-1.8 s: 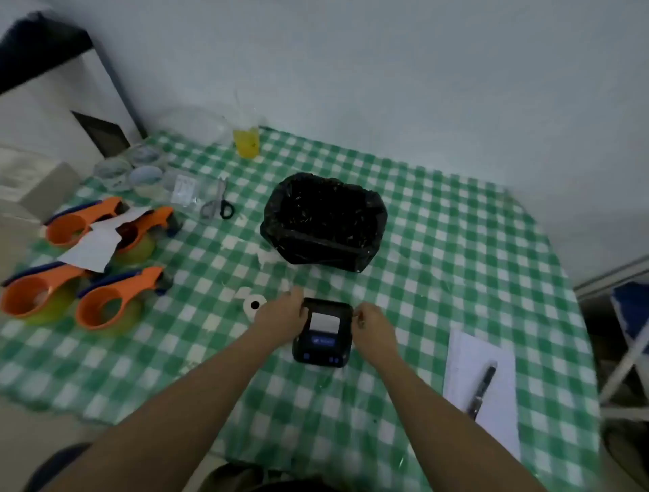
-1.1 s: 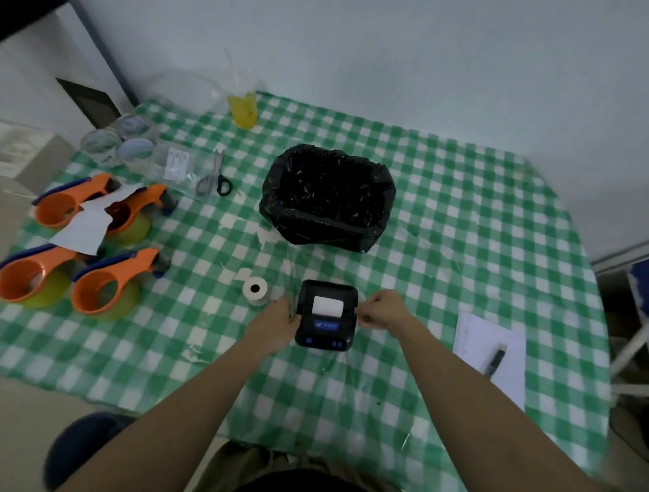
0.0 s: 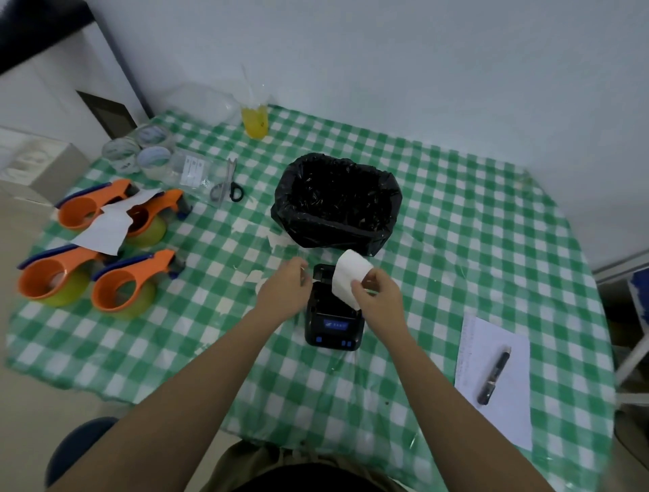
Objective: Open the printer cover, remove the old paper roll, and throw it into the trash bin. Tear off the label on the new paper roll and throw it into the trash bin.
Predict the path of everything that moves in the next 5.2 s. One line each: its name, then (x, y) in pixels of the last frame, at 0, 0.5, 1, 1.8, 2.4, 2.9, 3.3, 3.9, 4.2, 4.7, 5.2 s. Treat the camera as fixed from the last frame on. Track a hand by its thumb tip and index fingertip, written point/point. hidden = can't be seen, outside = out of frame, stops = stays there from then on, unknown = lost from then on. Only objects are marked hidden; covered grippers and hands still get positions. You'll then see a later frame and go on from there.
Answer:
loosely wound old paper roll: (352, 278) (352, 183) (354, 201) stops
new white paper roll: (261, 289) (261, 289) (272, 291) (316, 249) (318, 235) (326, 231) (328, 231) (327, 236) (317, 231) (311, 207) (317, 211)
small white and red label: hidden hidden hidden hidden (321, 223) (326, 221) (328, 217) (338, 218) (358, 206) (358, 186) (353, 193)
left hand: (309, 272)/(305, 264) (286, 248)/(282, 241) (272, 301)/(272, 278) (308, 262)/(320, 232) (311, 210)/(324, 214) (323, 219)/(332, 206) (322, 217)/(329, 204) (321, 222)/(328, 210) (310, 221)/(316, 208) (305, 200)/(307, 192) (312, 206)/(313, 199)
right hand: (354, 281)/(360, 287) (339, 194)/(351, 187) (320, 253)/(313, 247) (328, 242)/(320, 239) (325, 243)/(325, 222) (330, 232)/(336, 227) (342, 218)/(340, 225) (354, 216)/(347, 221) (370, 208)/(363, 209) (363, 178)/(363, 184) (356, 189)/(356, 187)

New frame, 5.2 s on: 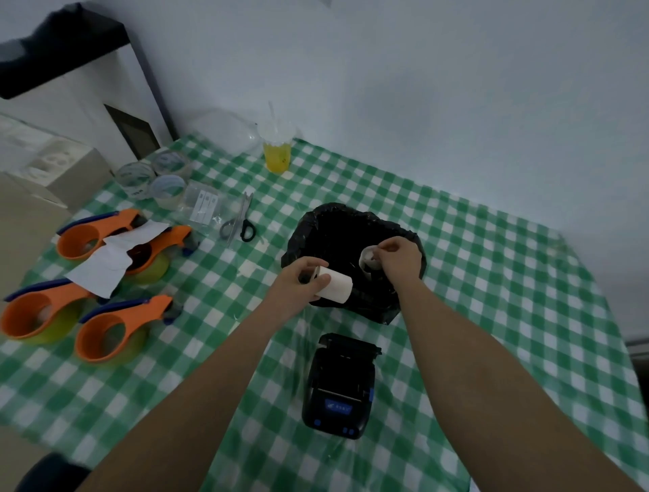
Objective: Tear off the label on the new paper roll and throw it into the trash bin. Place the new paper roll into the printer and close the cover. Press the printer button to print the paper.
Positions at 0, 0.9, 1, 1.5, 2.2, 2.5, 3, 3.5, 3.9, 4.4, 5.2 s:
new white paper roll: (333, 285) (340, 350) (342, 368) (341, 378) (345, 376) (346, 377) (347, 384) (347, 392) stops
left hand: (327, 274)/(329, 266) (333, 339)/(342, 319) (334, 359)/(340, 334) (318, 369)/(317, 356) (320, 347)/(327, 333) (327, 347)/(343, 332) (322, 374)/(331, 367) (319, 380)/(328, 372) (329, 375)/(317, 358) (326, 376)/(317, 365) (317, 426)/(314, 387)
right hand: (377, 250)/(377, 248) (338, 362)/(343, 336) (340, 380)/(346, 354) (347, 386)/(351, 367) (353, 388)/(353, 385) (351, 397)/(351, 393) (351, 403)/(352, 397) (372, 382)/(377, 386) (366, 384)/(383, 386) (366, 384)/(381, 387) (377, 429)/(373, 420)

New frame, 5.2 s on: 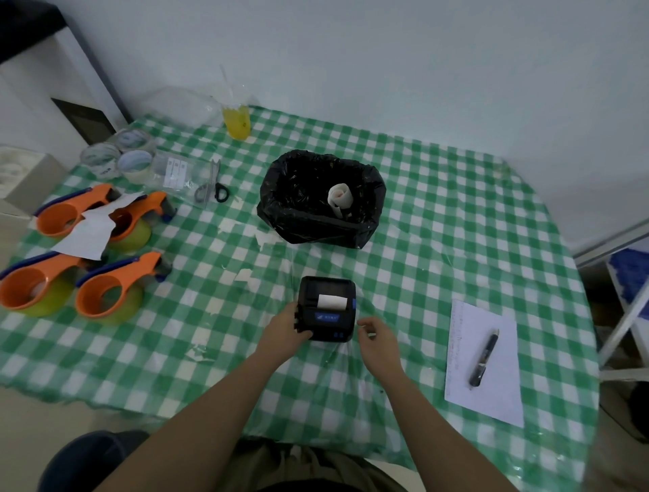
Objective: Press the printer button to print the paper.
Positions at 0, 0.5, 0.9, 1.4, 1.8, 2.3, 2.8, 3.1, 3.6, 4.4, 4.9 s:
right hand: (362, 327)/(358, 323) (360, 331)/(356, 325) (358, 331)/(356, 325) (355, 336)/(355, 326) (352, 336)/(354, 326) (350, 336)/(354, 328) (348, 337)/(354, 326) (347, 338)/(354, 327) stops

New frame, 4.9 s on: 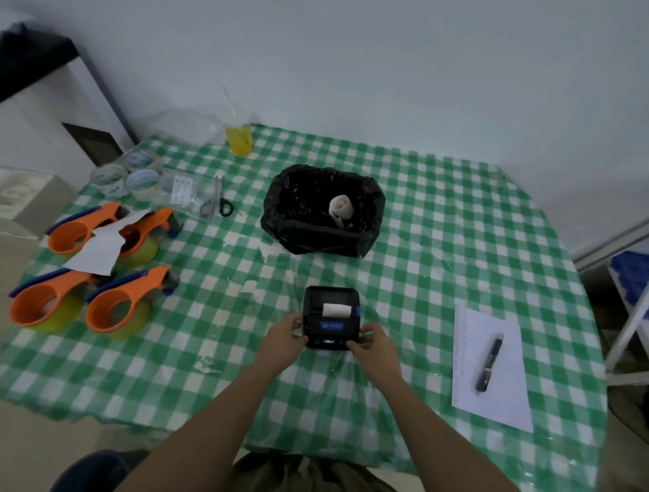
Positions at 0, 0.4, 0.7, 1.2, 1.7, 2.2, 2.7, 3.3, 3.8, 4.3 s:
left hand: (306, 337)/(304, 316) (305, 336)/(302, 316) (306, 335)/(305, 316) (305, 329)/(301, 309) (306, 322)/(304, 306) (305, 321)/(303, 306) (306, 320)/(302, 304) (305, 320)/(301, 305) (304, 318)/(301, 304) (304, 311)/(302, 299)
right hand: (348, 342)/(359, 334) (347, 342)/(358, 335) (348, 342)/(359, 337) (355, 336)/(363, 329) (360, 331)/(366, 324) (359, 333)/(363, 324) (360, 334)/(362, 328) (360, 331)/(360, 327) (361, 327)/(360, 324) (362, 319)/(360, 317)

